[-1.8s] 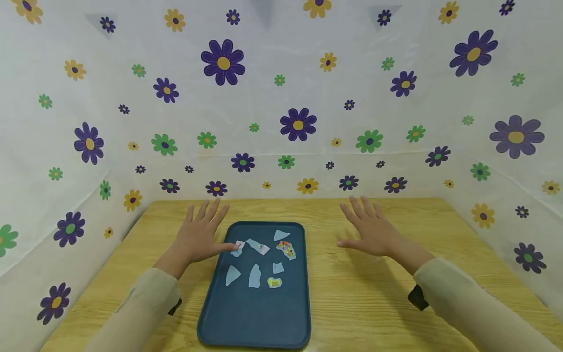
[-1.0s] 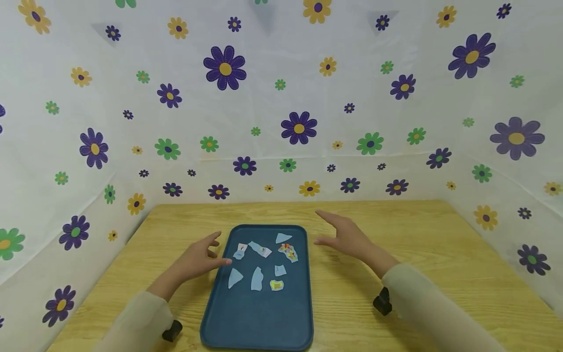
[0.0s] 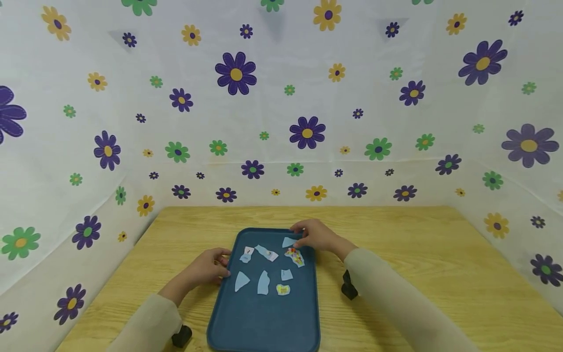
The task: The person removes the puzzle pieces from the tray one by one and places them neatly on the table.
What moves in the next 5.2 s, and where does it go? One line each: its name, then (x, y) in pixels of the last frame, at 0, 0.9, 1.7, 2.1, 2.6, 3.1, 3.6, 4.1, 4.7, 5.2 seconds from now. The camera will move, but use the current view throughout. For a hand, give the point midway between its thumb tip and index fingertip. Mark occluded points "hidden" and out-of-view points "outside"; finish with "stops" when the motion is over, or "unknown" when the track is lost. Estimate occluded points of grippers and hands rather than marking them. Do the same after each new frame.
light blue triangular puzzle piece: (289, 242) (287, 242) (288, 241) (288, 240) (291, 234) (307, 226) (320, 221) (330, 218) (336, 217) (337, 217)
right hand: (293, 236) (287, 239) (288, 238) (289, 235) (294, 228) (310, 221) (324, 217) (334, 214) (340, 214) (342, 214)

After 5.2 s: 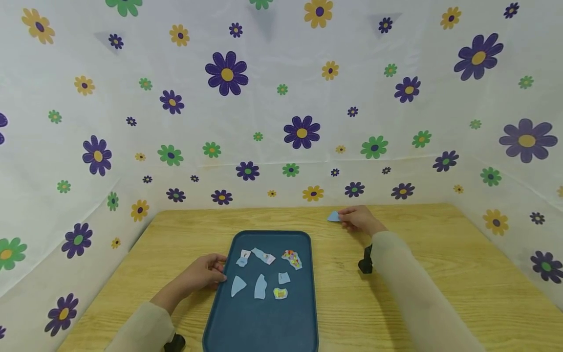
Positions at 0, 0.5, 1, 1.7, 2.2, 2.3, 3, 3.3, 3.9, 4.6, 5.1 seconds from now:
right hand: (339, 214) (339, 214) (340, 214) (340, 213) (337, 214) (335, 216) (316, 228) (308, 237) (294, 248) (294, 254) (294, 255)

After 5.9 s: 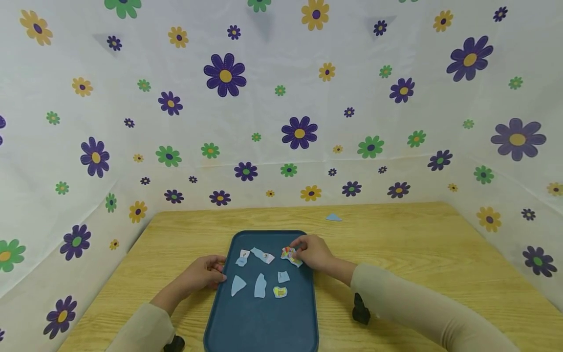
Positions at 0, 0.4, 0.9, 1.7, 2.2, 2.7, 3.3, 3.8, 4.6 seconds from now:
multicolored patterned puzzle piece: (291, 255) (294, 254) (299, 249) (321, 235) (333, 233) (334, 228) stops
right hand: (294, 249) (295, 246) (301, 239) (324, 226) (334, 225) (336, 222) stops

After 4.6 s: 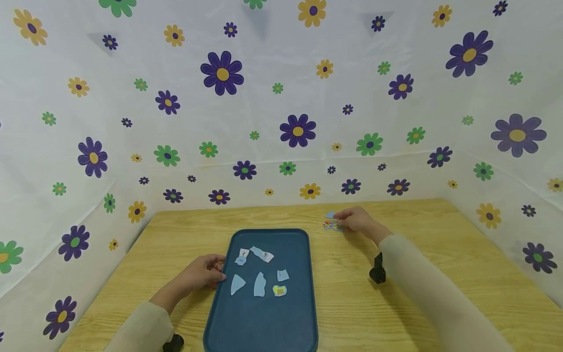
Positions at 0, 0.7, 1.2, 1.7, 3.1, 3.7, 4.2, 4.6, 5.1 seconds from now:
small light blue squarish puzzle piece: (282, 276) (282, 276) (282, 276) (282, 276) (283, 276) (284, 271) (294, 258) (309, 251) (326, 243)
right hand: (336, 218) (315, 231) (296, 248) (285, 264) (282, 273) (284, 268) (294, 255) (310, 249) (325, 240)

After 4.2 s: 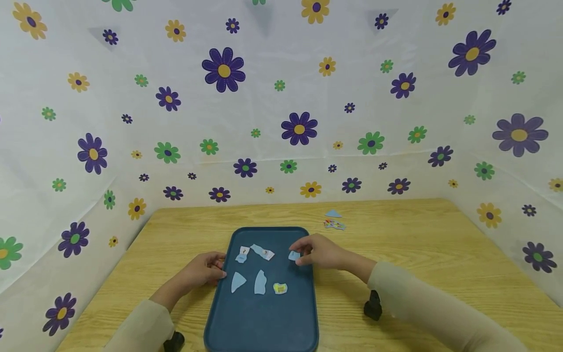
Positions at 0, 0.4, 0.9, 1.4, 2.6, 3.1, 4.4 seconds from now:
small light blue squarish puzzle piece: (295, 256) (310, 249) (326, 242) (334, 236) (333, 235) (333, 235) hidden
right hand: (295, 254) (310, 247) (326, 239) (333, 234) (332, 232) (332, 232) (320, 238)

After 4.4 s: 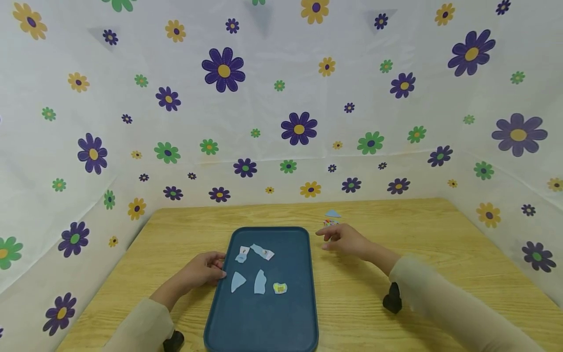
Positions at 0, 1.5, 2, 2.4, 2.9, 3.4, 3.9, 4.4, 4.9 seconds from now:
small yellow and blue puzzle piece: (280, 288) (280, 288) (279, 288) (280, 289) (279, 290) (280, 287) (290, 275) (310, 257) (328, 248)
right hand: (320, 238) (279, 281) (278, 285) (279, 286) (279, 287) (280, 283) (290, 270) (309, 254) (326, 246)

